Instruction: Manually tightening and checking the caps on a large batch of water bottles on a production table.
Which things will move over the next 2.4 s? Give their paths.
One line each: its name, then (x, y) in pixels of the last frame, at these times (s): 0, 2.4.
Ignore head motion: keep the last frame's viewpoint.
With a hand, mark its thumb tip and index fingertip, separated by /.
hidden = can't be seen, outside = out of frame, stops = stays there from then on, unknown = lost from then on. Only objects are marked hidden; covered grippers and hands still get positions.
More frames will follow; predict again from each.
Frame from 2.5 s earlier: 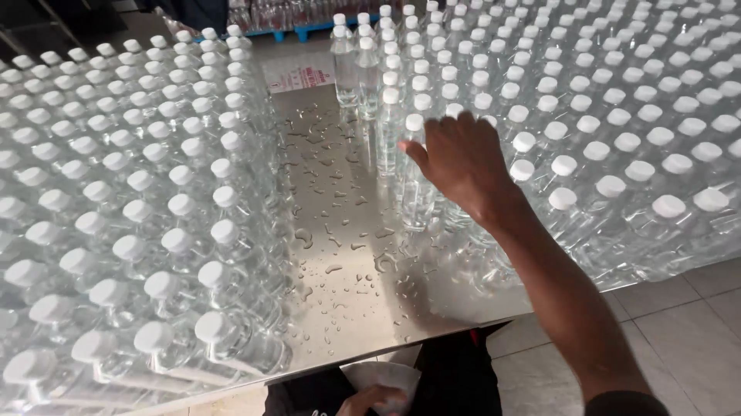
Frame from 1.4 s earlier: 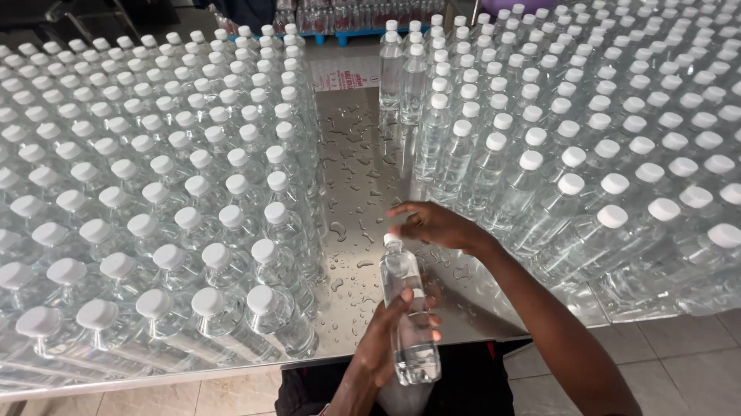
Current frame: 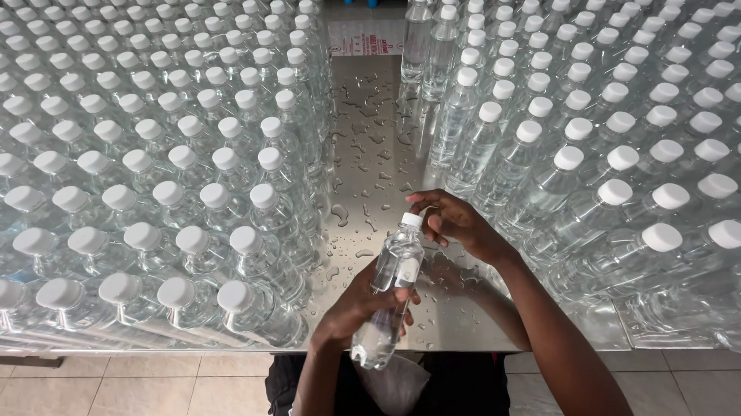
clear water bottle with white cap: (388, 295) (396, 365)
left hand: (410, 294)/(412, 272) (401, 378)/(425, 370)
right hand: (431, 221)/(408, 200) (439, 279)/(470, 301)

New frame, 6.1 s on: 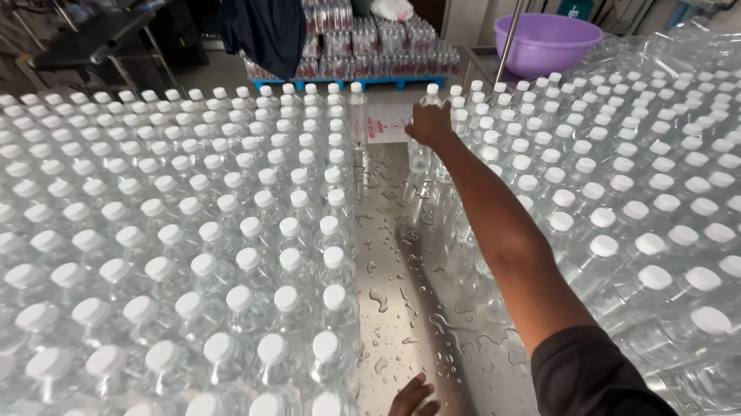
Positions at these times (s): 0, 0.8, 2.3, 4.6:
clear water bottle with white cap: (420, 159) (501, 401) (484, 413) outside
left hand: outside/(440, 404) (497, 392)/(493, 368) outside/(455, 393) outside
right hand: (407, 127)/(416, 115) (441, 295)/(430, 294) (469, 316)/(486, 327) outside

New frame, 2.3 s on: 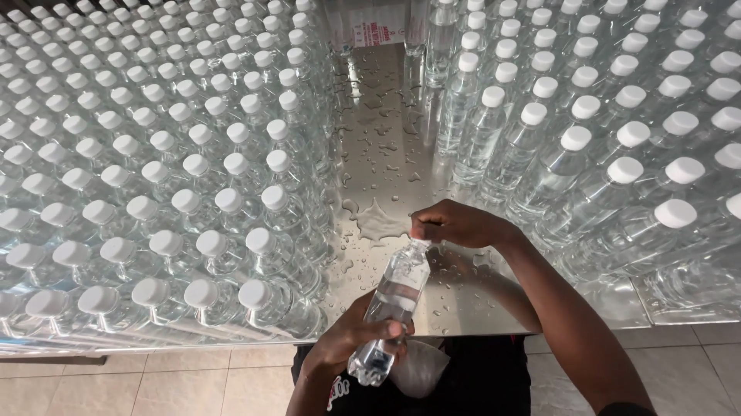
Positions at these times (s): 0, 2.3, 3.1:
clear water bottle with white cap: (390, 312) (404, 379) (395, 278)
left hand: (400, 329)/(406, 301) (403, 401)/(438, 370) (428, 298)/(377, 241)
right hand: (413, 230)/(436, 241) (453, 317)/(470, 331) (453, 226)/(447, 235)

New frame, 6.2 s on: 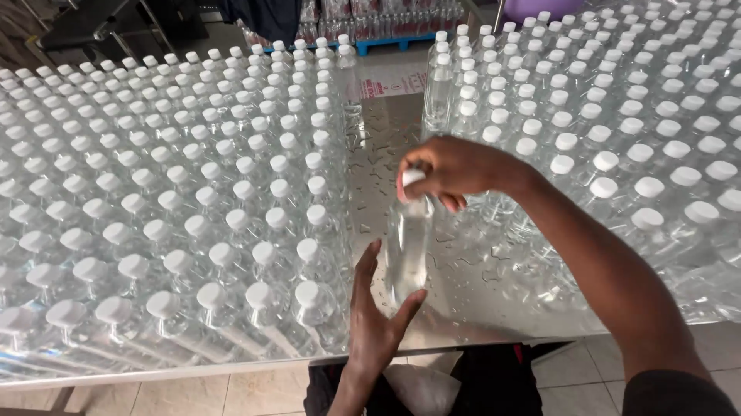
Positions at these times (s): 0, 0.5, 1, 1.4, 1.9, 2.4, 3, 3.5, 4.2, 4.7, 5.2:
clear water bottle with white cap: (409, 240) (448, 294) (444, 274) (442, 273) (435, 293) (435, 318) (425, 361) (435, 376) (436, 350) (444, 268) (400, 212)
left hand: (422, 292)/(375, 243) (439, 285)/(446, 282) (435, 276)/(442, 276) (440, 277)/(437, 270) (429, 315)/(441, 303) (453, 341)/(444, 321) (410, 385)/(471, 372) (405, 403)/(467, 353) (442, 367)/(455, 372) (460, 308)/(428, 252) (436, 281)/(371, 231)
right hand: (406, 196)/(406, 198) (428, 205)/(417, 208) (437, 204)/(430, 215) (436, 205)/(432, 217) (450, 238)/(432, 234) (448, 259)/(488, 263) (469, 323)/(495, 316) (478, 348)/(474, 322) (467, 274)/(504, 297) (475, 219)/(498, 247) (400, 235)/(412, 197)

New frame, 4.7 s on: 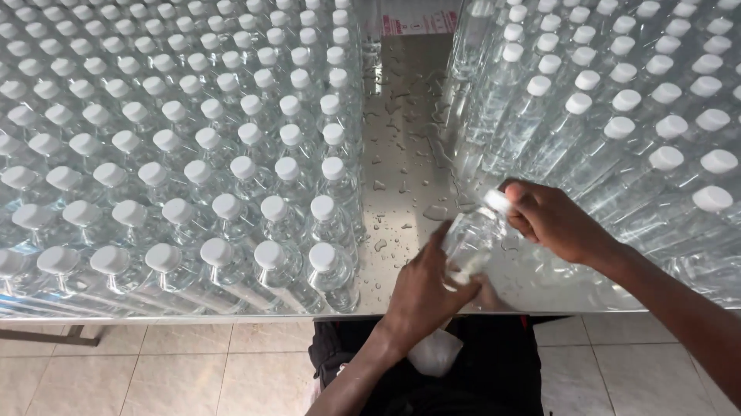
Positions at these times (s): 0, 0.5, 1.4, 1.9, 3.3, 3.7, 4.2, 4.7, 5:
clear water bottle with white cap: (472, 240) (425, 174) (385, 21) (377, 32) stops
clear water bottle with white cap: (469, 40) (469, 40) (469, 40) (469, 40) (447, 264) (436, 279) (428, 265) stops
left hand: (480, 282)/(450, 219) (455, 251)/(389, 191) (433, 265)/(421, 250) (426, 258)/(415, 245) (497, 312)/(463, 242) (458, 265)/(461, 262) (449, 248)/(454, 243) (458, 249)/(459, 242) (459, 249)/(459, 247)
right hand: (509, 188)/(528, 219) (419, 198)/(436, 157) (370, 39)/(395, 20) (377, 36)/(400, 7) (460, 220)/(446, 209) (457, 161)/(448, 167) (457, 168)/(455, 175) stops

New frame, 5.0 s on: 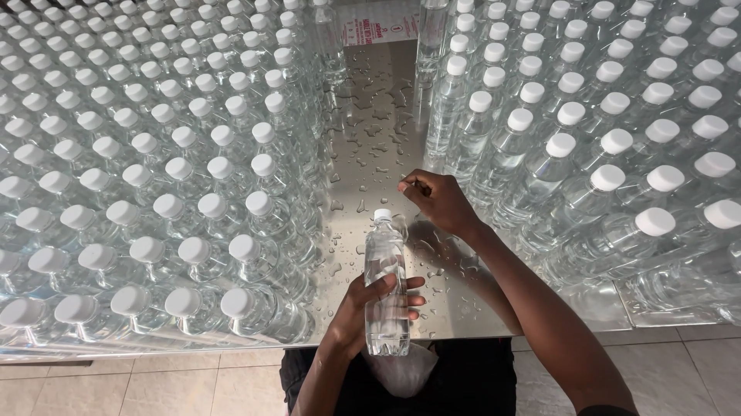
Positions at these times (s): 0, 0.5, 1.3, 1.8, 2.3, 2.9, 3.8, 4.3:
clear water bottle with white cap: (386, 285) (379, 296) (362, 325) (381, 326) (380, 330) (381, 348) (380, 296) (387, 339)
left hand: (395, 274)/(402, 269) (377, 296)/(403, 284) (348, 324)/(390, 314) (381, 356)/(399, 301) (385, 342)/(392, 355) (348, 343)/(424, 329) (371, 293)/(395, 275) (376, 378)/(410, 355)
right hand: (401, 187)/(402, 194) (403, 227)/(383, 214) (391, 264)/(406, 260) (406, 279)/(431, 276) (398, 273)/(393, 270) (407, 296)/(377, 290) (417, 240)/(398, 213) (421, 298)/(455, 287)

